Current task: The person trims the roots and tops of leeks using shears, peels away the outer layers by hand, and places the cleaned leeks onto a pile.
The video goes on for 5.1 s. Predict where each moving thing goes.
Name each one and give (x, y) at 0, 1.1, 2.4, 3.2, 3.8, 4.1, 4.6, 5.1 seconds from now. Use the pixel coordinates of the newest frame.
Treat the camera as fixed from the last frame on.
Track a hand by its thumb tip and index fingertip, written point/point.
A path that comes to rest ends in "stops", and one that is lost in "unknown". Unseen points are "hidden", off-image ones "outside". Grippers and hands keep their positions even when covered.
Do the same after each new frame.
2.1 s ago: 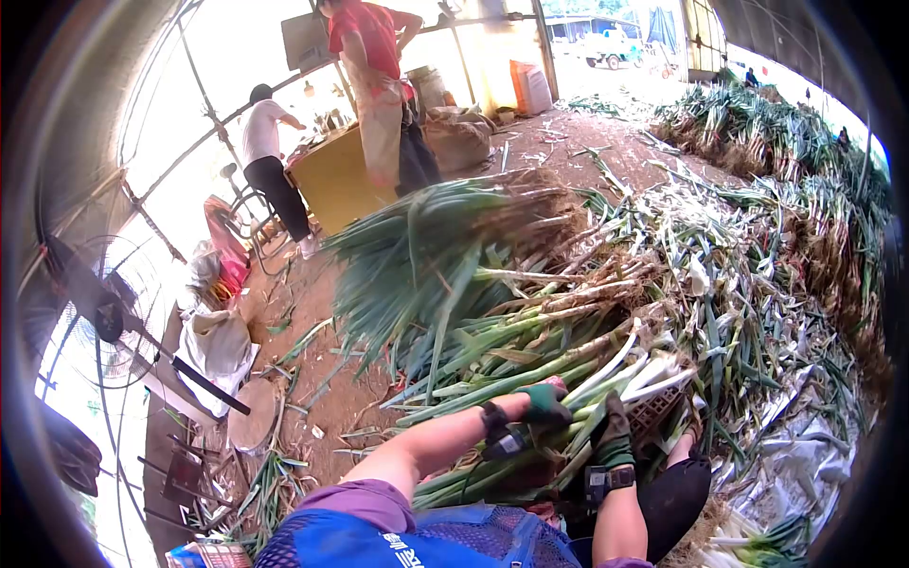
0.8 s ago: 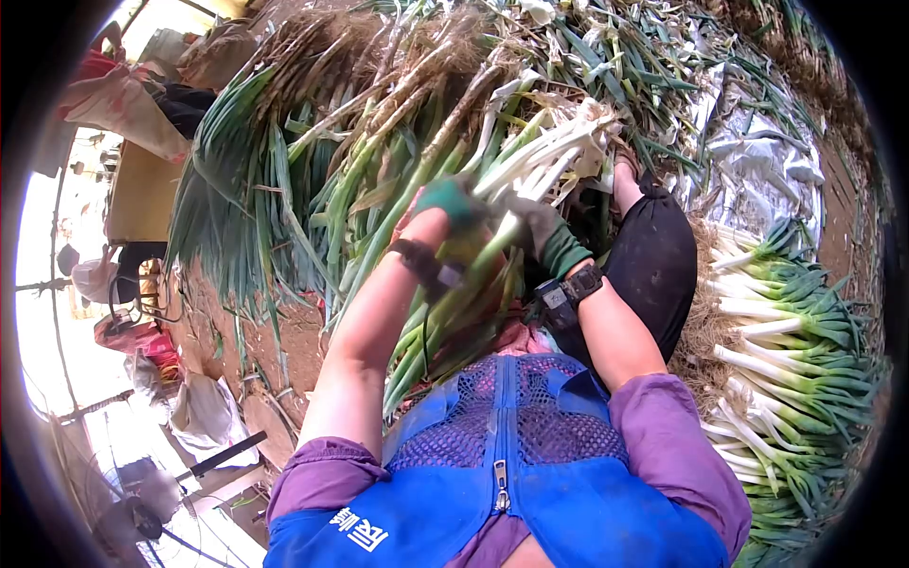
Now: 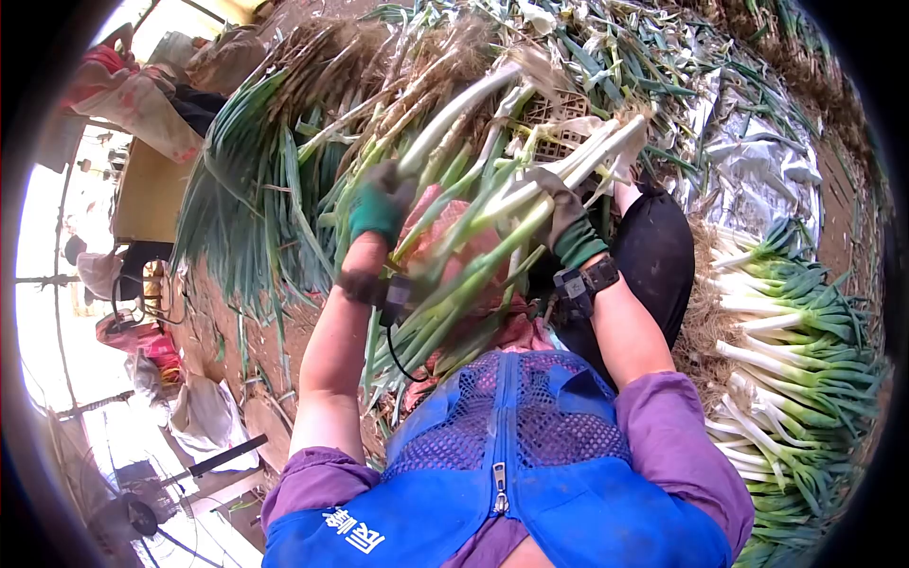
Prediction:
bunch of leeks: (490, 220) (422, 193) (438, 187) (392, 236) (387, 251) (411, 272) (431, 270) (409, 265)
leek outer skins: hidden hidden hidden (588, 183) (666, 145) (542, 233) (586, 261) (649, 167)
left hand: (418, 179)/(406, 169) (433, 192)/(422, 186) (451, 189)/(450, 180) (391, 279)/(402, 263) (383, 308)/(414, 284) (396, 335)/(447, 304) (413, 334)/(455, 305) (406, 312)/(432, 293)
right hand: (566, 179)/(520, 172) (503, 221)/(513, 219) (425, 251)/(434, 213) (620, 94)/(590, 82) (689, 106)/(653, 99) (565, 163)/(536, 145) (574, 159)/(550, 152) (645, 103)/(622, 109)

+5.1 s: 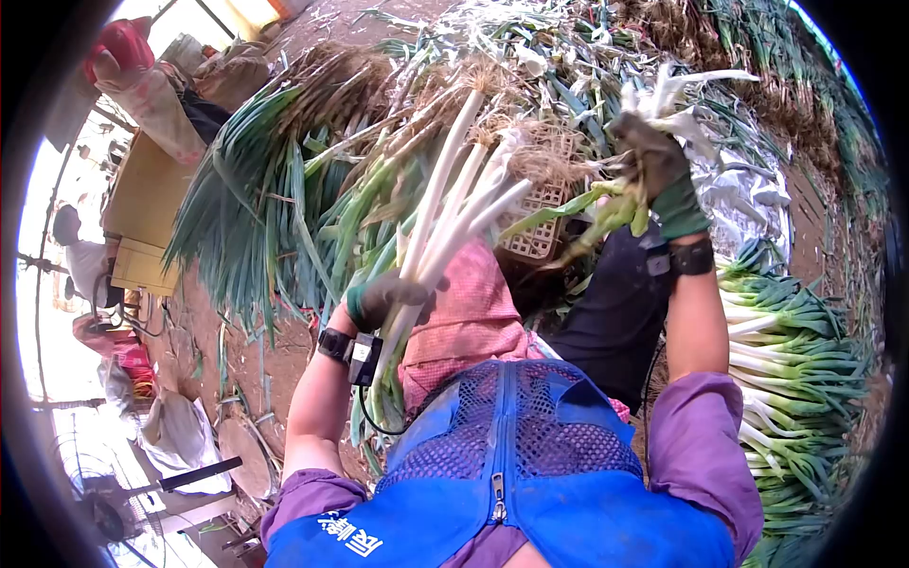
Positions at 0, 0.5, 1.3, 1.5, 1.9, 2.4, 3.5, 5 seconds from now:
bunch of leeks: (426, 256) (449, 255) (267, 224) (223, 218) (233, 177) (647, 290) (744, 497) hidden
leek outer skins: (632, 170) (568, 152) hidden hidden hidden hidden hidden hidden
left hand: (424, 295)/(443, 286) (459, 290)/(455, 278) (242, 150)/(252, 148) (173, 129)/(194, 121) (219, 99)/(247, 86) (636, 338)/(649, 283) (484, 250)/(479, 239) unknown
right hand: (629, 120)/(611, 126) (531, 144)/(521, 146) (667, 362)/(667, 356) (650, 236)/(651, 221) unknown

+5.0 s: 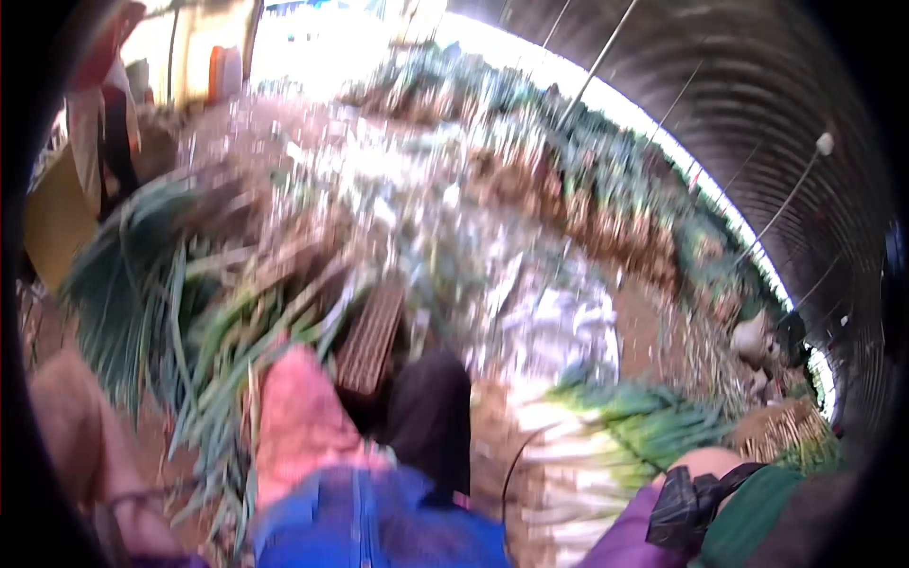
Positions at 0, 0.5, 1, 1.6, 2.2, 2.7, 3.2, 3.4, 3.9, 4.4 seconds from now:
metal shears with cord: hidden hidden hidden hidden hidden hidden (427, 349) (393, 341) (361, 374) (301, 206)
leeks with long green leaves: hidden hidden hidden hidden (247, 356) (264, 337) (262, 321) (304, 363) (319, 334) (319, 334)
right hand: (548, 393)/(546, 363) (509, 299)/(508, 268) unknown

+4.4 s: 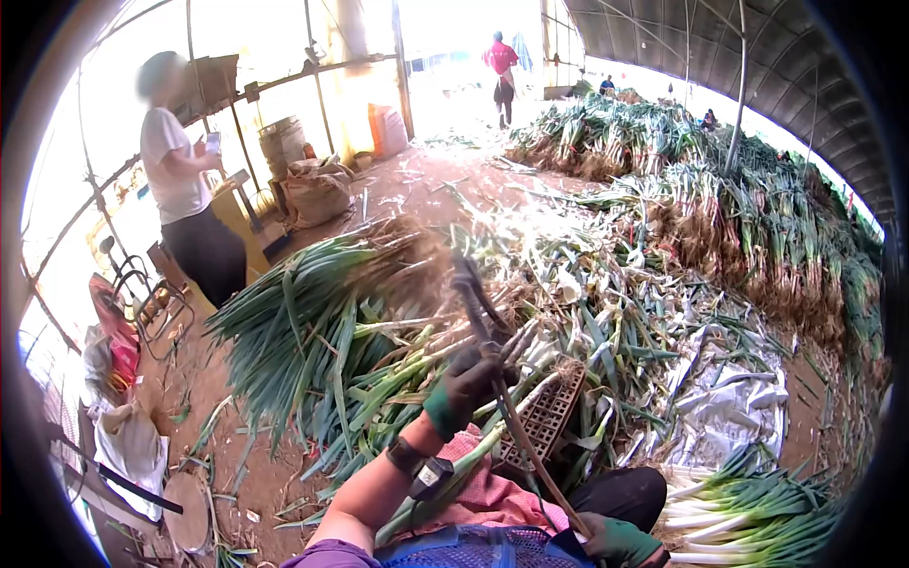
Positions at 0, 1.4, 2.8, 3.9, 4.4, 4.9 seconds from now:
metal shears with cord: (476, 305) (540, 450) (522, 481) (523, 472) (542, 445) (543, 437)
leeks with long green leaves: (479, 452) (492, 428) (498, 444) (493, 447) (488, 466) (477, 468)
left hand: (493, 363)/(499, 361) (489, 455)/(487, 439) (495, 454)/(486, 452) (485, 461)/(487, 463) (482, 472)/(489, 476) (463, 465)/(476, 475)
right hand: (565, 547)/(564, 521) (531, 473)/(554, 465) (522, 517)/(530, 502) (521, 499)/(533, 488) (533, 466)/(546, 464) (533, 458)/(550, 452)

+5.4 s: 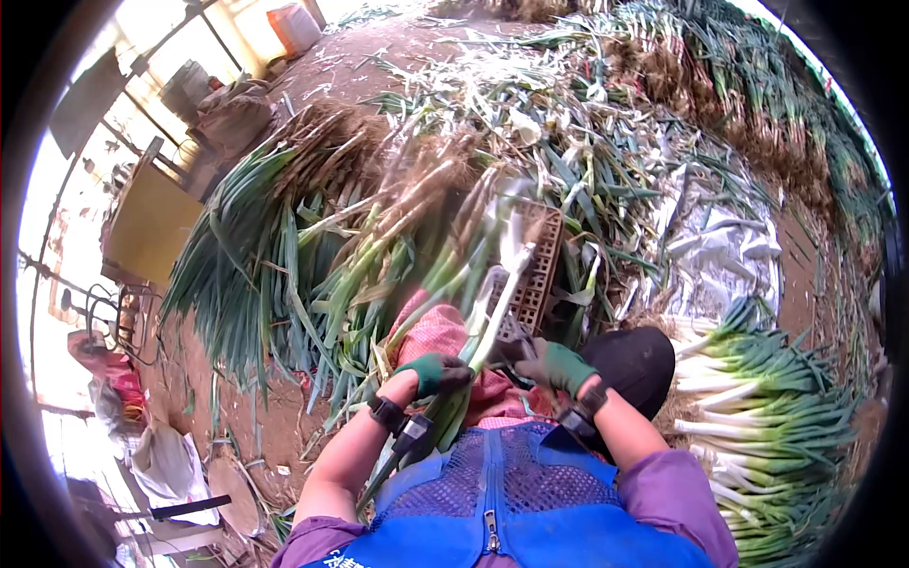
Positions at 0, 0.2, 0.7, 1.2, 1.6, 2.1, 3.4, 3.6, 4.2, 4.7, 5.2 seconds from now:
metal shears with cord: (523, 341) (542, 331) (539, 333) (540, 334) (548, 335) (506, 368) (524, 273) (524, 273) (520, 278) (560, 307) (551, 303)
leeks with long green leaves: (476, 358) (466, 339) (466, 339) (466, 339) (471, 325) (460, 324) (466, 323) (465, 323) (464, 324) (461, 332) (461, 332)
left hand: (466, 372)/(466, 370) (427, 301)/(420, 296) (369, 284)/(360, 272) (425, 270)/(419, 273) (459, 343)/(457, 324) (459, 328)/(457, 318) (461, 349)/(457, 340) (461, 349)/(455, 342) (459, 349)/(456, 340) (384, 285)/(377, 278) (372, 263)/(352, 247)
right hand: (521, 367)/(537, 354) (536, 366)/(550, 353) (529, 364)/(552, 345) (532, 368)/(552, 353) (536, 370)/(558, 350) (509, 413)/(513, 386) (514, 298)/(527, 300) (514, 301)/(530, 298) (513, 307)/(532, 295) (549, 333)/(553, 332) (540, 330)/(547, 329)

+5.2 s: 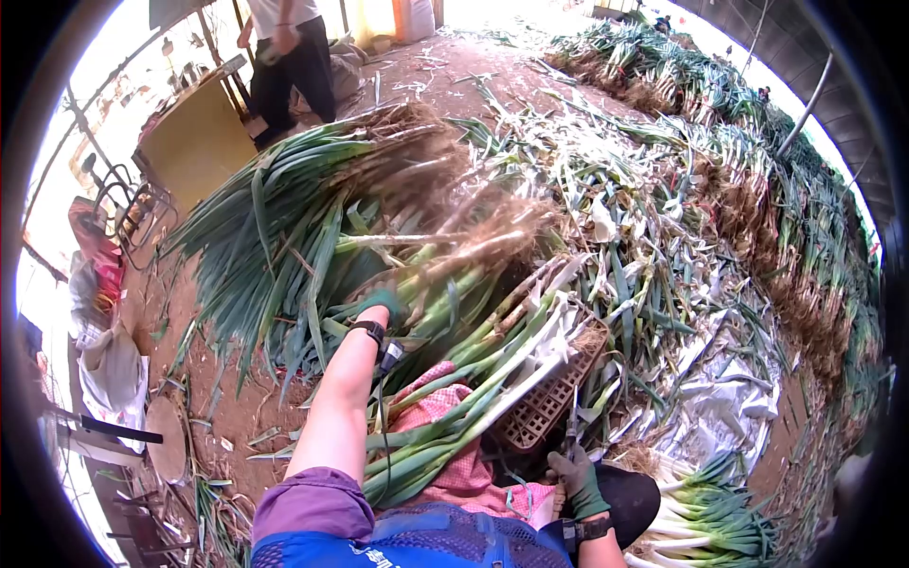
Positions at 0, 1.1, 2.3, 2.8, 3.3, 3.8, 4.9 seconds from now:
metal shears with cord: (572, 430) (549, 453) (508, 469) (526, 414) (545, 401) (560, 415) hidden
leeks with long green leaves: (476, 409) (464, 394) (463, 385) (470, 375) (475, 393) (473, 390) (469, 378)
left hand: (407, 310)/(392, 281) (491, 400)/(477, 385) (466, 390)/(474, 385) (464, 405)/(470, 398) (469, 430)/(476, 428) (464, 399)/(467, 403) (481, 424)/(484, 396)
right hand: (552, 453)/(558, 451) (533, 490)/(539, 484) (495, 504)/(508, 489) (507, 443)/(513, 437) (533, 417)/(534, 423) (539, 435)/(559, 432) (528, 395)/(516, 392)

